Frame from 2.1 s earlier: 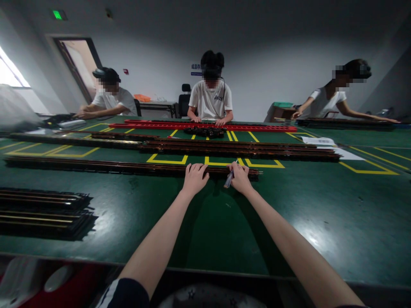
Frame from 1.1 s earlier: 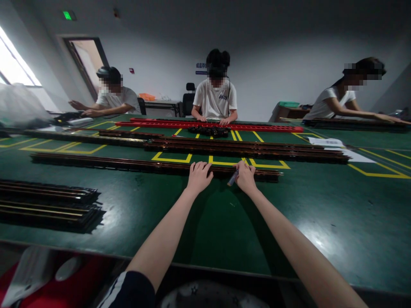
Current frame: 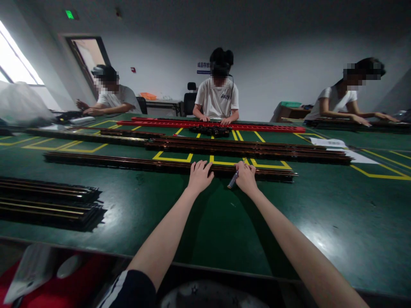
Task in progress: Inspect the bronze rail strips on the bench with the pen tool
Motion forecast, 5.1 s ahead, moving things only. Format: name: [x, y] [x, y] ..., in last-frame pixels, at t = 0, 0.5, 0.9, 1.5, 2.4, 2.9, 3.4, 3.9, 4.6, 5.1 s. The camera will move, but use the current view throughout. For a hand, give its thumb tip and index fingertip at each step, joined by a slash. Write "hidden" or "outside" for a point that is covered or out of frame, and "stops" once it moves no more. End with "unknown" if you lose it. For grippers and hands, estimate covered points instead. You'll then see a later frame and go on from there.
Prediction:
bronze rail strip bundle: [161, 166] [160, 166] [170, 167] [171, 167] [183, 168] [195, 168] [195, 168] [206, 169] [206, 169] [215, 170]
right hand: [239, 176]/[235, 171] [233, 173]/[233, 170] [242, 175]/[237, 169] [231, 171]/[235, 169] [232, 171]/[236, 169] [246, 175]/[241, 168] [234, 171]/[237, 169] [243, 175]/[239, 167] [233, 172]/[235, 168] [240, 176]/[236, 167]

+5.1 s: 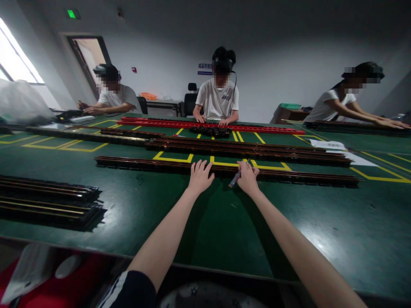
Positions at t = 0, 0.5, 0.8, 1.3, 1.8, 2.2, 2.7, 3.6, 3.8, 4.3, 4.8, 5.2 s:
bronze rail strip bundle: [215, 170] [215, 170] [216, 170] [228, 172] [224, 171] [227, 172] [239, 173] [239, 173] [243, 174] stops
right hand: [240, 177]/[236, 167] [230, 171]/[237, 170] [232, 173]/[237, 169] [240, 177]/[237, 170] [229, 173]/[235, 171] [234, 174]/[232, 171] [238, 176]/[234, 172] [232, 173]/[232, 170] [236, 174]/[233, 171] stops

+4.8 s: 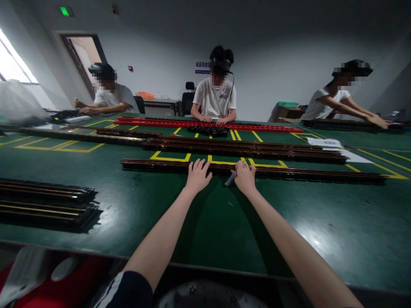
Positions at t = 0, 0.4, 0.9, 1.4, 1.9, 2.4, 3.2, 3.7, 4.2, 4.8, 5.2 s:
bronze rail strip bundle: [242, 172] [242, 172] [244, 172] [247, 173] [245, 172] [245, 172] [253, 173] [254, 174] [254, 173] [261, 173] [264, 173]

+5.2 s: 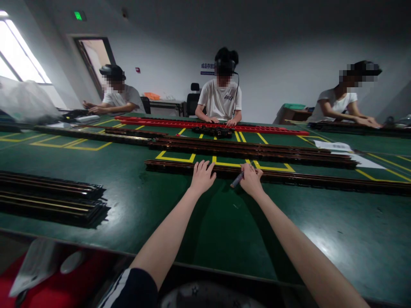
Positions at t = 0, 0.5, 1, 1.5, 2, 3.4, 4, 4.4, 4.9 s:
bronze rail strip bundle: [270, 176] [271, 177] [271, 176] [274, 177] [271, 176] [222, 169] [211, 167] stops
purple-gray pen tool: [237, 181] [236, 179] [234, 179] [235, 181] [236, 182] [199, 166] [170, 154] [168, 157] [166, 157]
right hand: [243, 177]/[240, 172] [233, 172]/[241, 171] [235, 173]/[239, 171] [240, 176]/[239, 172] [239, 175]/[238, 173] [182, 158]/[181, 162] [159, 156]/[158, 159] [159, 158]/[158, 159] [159, 160]/[156, 160]

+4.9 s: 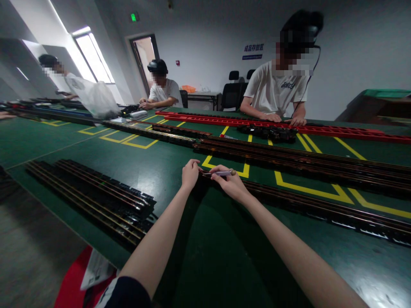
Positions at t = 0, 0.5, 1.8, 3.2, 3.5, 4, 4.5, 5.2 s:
purple-gray pen tool: [222, 173] [226, 173] [229, 173] [243, 175] [244, 176] [244, 177] [246, 177] [253, 177]
left hand: [195, 164]/[200, 162] [195, 164]/[201, 163] [200, 165]/[206, 168] [208, 169]/[212, 173] [208, 169]/[212, 173] [208, 169]/[211, 173] [209, 169]/[212, 175] [215, 178]/[219, 175]
right hand: [213, 175]/[209, 175] [216, 174]/[213, 175] [215, 174]/[214, 175] [228, 176]/[227, 179] [228, 176]/[229, 180] [228, 177]/[228, 180] [230, 177]/[230, 180] [235, 179]/[236, 182]

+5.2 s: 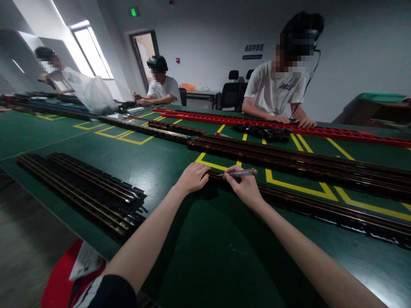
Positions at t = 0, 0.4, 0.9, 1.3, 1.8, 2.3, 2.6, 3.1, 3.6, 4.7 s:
bronze rail strip bundle: [274, 194] [272, 194] [272, 195] [270, 194] [268, 194] [267, 195] [266, 194] stops
purple-gray pen tool: [241, 173] [245, 174] [248, 176] [250, 177] [253, 177] stops
left hand: [207, 174]/[211, 172] [204, 177]/[210, 172] [204, 176]/[210, 171] [210, 179]/[215, 171] [214, 180]/[215, 172] stops
right hand: [225, 174]/[225, 177] [227, 174]/[228, 178] [230, 177]/[231, 180] [232, 178]/[232, 180] [235, 177]/[235, 180] stops

